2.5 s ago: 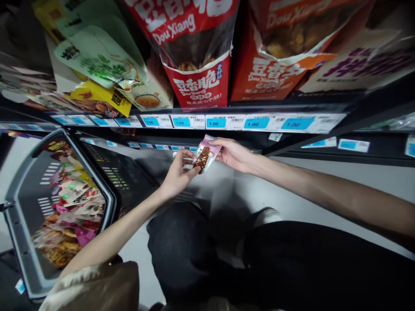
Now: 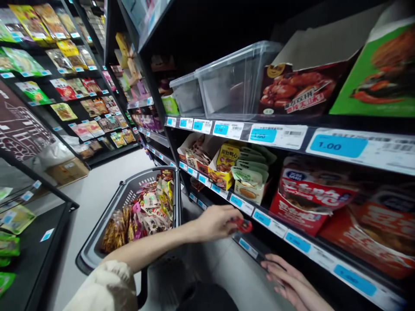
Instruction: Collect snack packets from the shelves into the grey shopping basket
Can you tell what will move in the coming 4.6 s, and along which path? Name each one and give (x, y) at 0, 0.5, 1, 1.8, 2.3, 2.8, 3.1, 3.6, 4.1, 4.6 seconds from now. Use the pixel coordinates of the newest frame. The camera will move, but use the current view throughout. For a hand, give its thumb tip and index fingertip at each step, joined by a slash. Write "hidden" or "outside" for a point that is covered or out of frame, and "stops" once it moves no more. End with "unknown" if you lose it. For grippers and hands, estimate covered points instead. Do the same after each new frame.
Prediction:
small red and clear snack packet: (242, 225) (169, 144) hidden hidden hidden hidden hidden hidden hidden hidden
white and green snack packet: hidden hidden hidden hidden hidden hidden (172, 178) (274, 255) (271, 254) (258, 253)
left hand: (235, 226)/(240, 226) (169, 147)/(168, 146) (178, 147)/(179, 139) (158, 186)/(159, 185) (166, 189)/(166, 186) (156, 177)/(156, 178) (160, 169)/(156, 167) (272, 245)/(266, 234) (265, 245)/(259, 237) (261, 238)/(258, 234)

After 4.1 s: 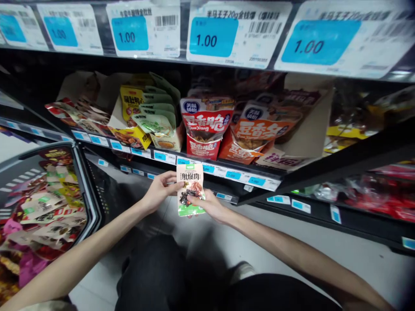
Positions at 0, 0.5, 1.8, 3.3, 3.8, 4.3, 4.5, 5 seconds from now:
white and green snack packet: (191, 188) (181, 193) hidden hidden hidden outside outside hidden

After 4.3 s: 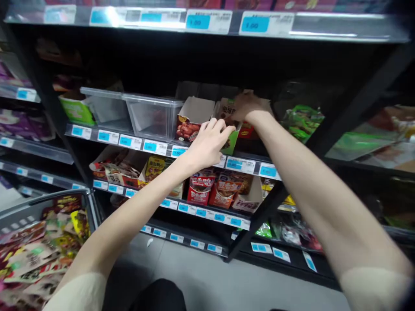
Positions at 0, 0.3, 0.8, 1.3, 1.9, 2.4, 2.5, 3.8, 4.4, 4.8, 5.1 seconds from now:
yellow snack packet: hidden hidden hidden hidden hidden (146, 218) (170, 230) (183, 229) (180, 232) (180, 232) (178, 235)
left hand: (222, 149)/(236, 130) (223, 150)/(235, 130) (191, 164)/(174, 183) (53, 197)/(55, 198) (64, 215)/(62, 218) (151, 206)/(147, 208) (173, 214)/(169, 216) (175, 225)/(170, 219) (184, 228)/(184, 228) (184, 227)/(185, 231) (178, 219)/(173, 216)
right hand: (225, 114)/(239, 102) (231, 107)/(238, 97) unknown

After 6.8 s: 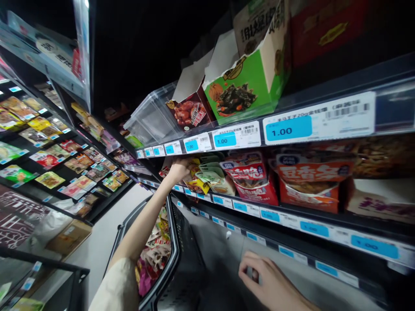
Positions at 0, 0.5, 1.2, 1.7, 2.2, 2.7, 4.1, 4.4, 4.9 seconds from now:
yellow snack packet: hidden hidden hidden hidden hidden (143, 214) (265, 250) (267, 248) (248, 243)
left hand: (192, 164)/(194, 160) (194, 176)/(197, 175) (198, 175)/(201, 174) (164, 173)/(166, 174) (165, 227)/(167, 221) (138, 214)/(134, 212) (259, 269)/(253, 227) (258, 262)/(256, 233) (251, 246)/(249, 235)
right hand: (241, 269)/(241, 281) (240, 272)/(241, 284) (237, 276)/(242, 291) (240, 283)/(240, 287) (243, 295)/(244, 303) (244, 296)/(244, 305) (259, 245)/(258, 248) (257, 249)/(259, 246) (254, 259)/(248, 249)

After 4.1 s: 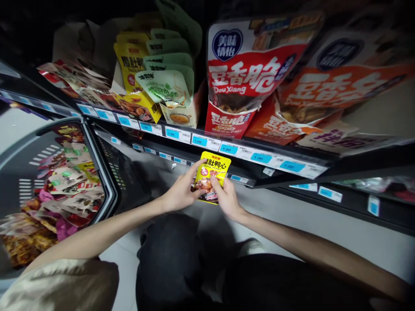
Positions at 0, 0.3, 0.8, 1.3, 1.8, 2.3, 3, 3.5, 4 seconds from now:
yellow snack packet: (211, 177) (213, 175) (199, 173) (208, 178) (160, 174) (88, 48) (128, 79) stops
left hand: (206, 192)/(207, 160) (206, 187)/(209, 166) (204, 178)/(202, 167) (205, 180)/(202, 165) (154, 166)/(155, 163) (39, 24)/(48, 23) (119, 70)/(113, 51) (46, 81)/(46, 86) unknown
right hand: (211, 176)/(206, 176) (208, 178)/(207, 174) (204, 186)/(199, 179) (205, 183)/(206, 178) (194, 194)/(188, 190) (193, 200)/(188, 204) (193, 202)/(190, 208) stops

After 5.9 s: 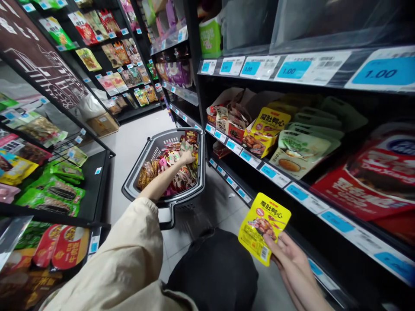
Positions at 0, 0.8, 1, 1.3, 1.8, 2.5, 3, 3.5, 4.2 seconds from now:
yellow snack packet: (264, 227) (271, 225) (279, 224) (282, 228) (292, 227) (251, 238) (267, 247) (323, 240) (310, 241)
yellow snack packet: hidden (206, 159) (236, 211) (245, 219) (247, 226) hidden hidden (365, 237) (289, 231)
yellow snack packet: hidden hidden (218, 195) (230, 197) (226, 199) (232, 209) (238, 211) (257, 212) (267, 207)
left hand: (195, 159)/(193, 157) (201, 156)/(198, 153) (241, 202)/(246, 203) (250, 209)/(260, 215) (250, 215)/(255, 212) (261, 223)/(261, 222) (260, 217)/(263, 218) (254, 210)/(260, 203) (270, 240)/(271, 241)
right hand: (263, 234)/(260, 224) (272, 232)/(266, 222) (289, 230)/(284, 227) (293, 234)/(292, 236) (292, 241)/(297, 240) (256, 247)/(259, 246) (261, 253)/(267, 242) (354, 250)/(314, 231) (313, 229)/(301, 224)

